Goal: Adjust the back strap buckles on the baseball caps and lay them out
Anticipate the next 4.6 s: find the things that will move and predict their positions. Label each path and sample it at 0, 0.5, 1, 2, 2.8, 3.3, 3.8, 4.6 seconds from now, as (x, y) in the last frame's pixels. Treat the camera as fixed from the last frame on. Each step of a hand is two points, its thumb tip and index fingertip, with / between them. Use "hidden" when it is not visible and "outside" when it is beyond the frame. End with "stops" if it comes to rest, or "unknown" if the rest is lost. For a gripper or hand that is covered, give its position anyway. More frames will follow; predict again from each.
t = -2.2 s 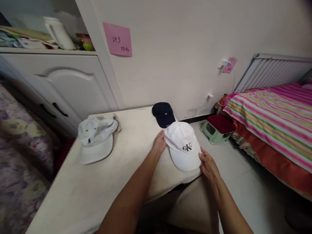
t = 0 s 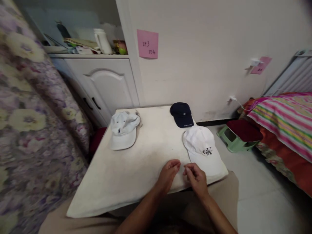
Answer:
pale blue denim baseball cap: (124, 129) (124, 129) (124, 129) (114, 113) (165, 162) (165, 179) (173, 199) (169, 218)
left hand: (178, 167)/(177, 162) (128, 161)/(126, 157) (121, 156)/(119, 152) (107, 126)/(106, 119) (158, 198)/(160, 184) (144, 177)/(145, 168) (140, 185)/(139, 181) (146, 200)/(145, 200)
right hand: (187, 168)/(185, 169) (166, 168)/(165, 170) (165, 169)/(164, 172) (164, 169)/(163, 172) (179, 149)/(175, 146) (188, 167)/(179, 165) (206, 179)/(201, 174) (203, 208)/(195, 200)

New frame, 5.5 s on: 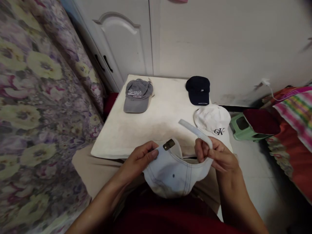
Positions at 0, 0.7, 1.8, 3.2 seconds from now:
pale blue denim baseball cap: (175, 172) (176, 176) (172, 174) (152, 162)
left hand: (160, 151)/(159, 157) (172, 157)/(171, 161) (172, 154)/(169, 154) (142, 132)/(141, 129)
right hand: (209, 153)/(206, 153) (184, 148)/(179, 146) (172, 149)/(172, 146) (169, 165)/(159, 144)

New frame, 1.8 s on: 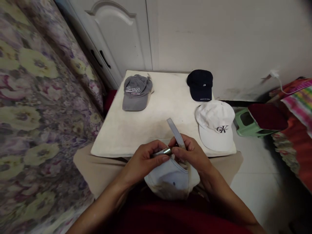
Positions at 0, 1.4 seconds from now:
pale blue denim baseball cap: (171, 177) (149, 165)
left hand: (170, 156)/(168, 156) (139, 133)/(138, 130)
right hand: (171, 151)/(171, 148) (167, 169)/(157, 145)

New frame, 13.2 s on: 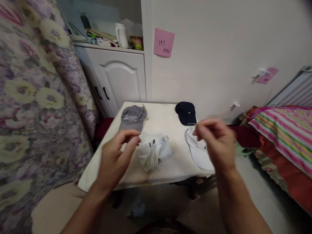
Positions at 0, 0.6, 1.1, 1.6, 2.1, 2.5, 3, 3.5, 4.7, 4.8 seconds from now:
pale blue denim baseball cap: (154, 151) (156, 151) (158, 159) (164, 176) (165, 179) (165, 168) (163, 177) (161, 179) stops
left hand: (138, 140)/(140, 137) (149, 148)/(152, 143) (152, 157)/(154, 155) (159, 167)/(158, 171) (162, 165)/(159, 172) (166, 155)/(163, 162) (166, 167)/(163, 174) (164, 170)/(167, 173) (157, 173)/(157, 167) (156, 174)/(156, 165)
right hand: (190, 132)/(189, 132) (162, 146)/(162, 145) (169, 162)/(169, 160) (181, 167)/(181, 166) (178, 165)/(178, 166) (171, 151)/(172, 154) (168, 174)/(171, 167) (164, 175)/(166, 169) (184, 151)/(178, 155) (181, 151)/(176, 159)

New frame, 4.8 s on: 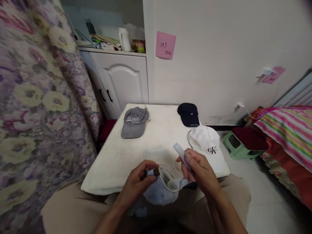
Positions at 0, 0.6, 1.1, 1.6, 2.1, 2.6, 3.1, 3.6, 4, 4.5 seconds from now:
left hand: (157, 177)/(157, 168) (157, 175)/(156, 170) (159, 175)/(157, 171) (160, 172)/(158, 173) (161, 169)/(158, 175) (154, 170)/(151, 175) (149, 170)/(147, 173) (150, 172)/(148, 175) stops
right hand: (183, 154)/(177, 162) (167, 166)/(166, 172) (162, 169)/(164, 170) (163, 167)/(164, 168) (162, 169)/(163, 170) (171, 161)/(170, 169) (167, 168)/(167, 170) (161, 168)/(160, 174) stops

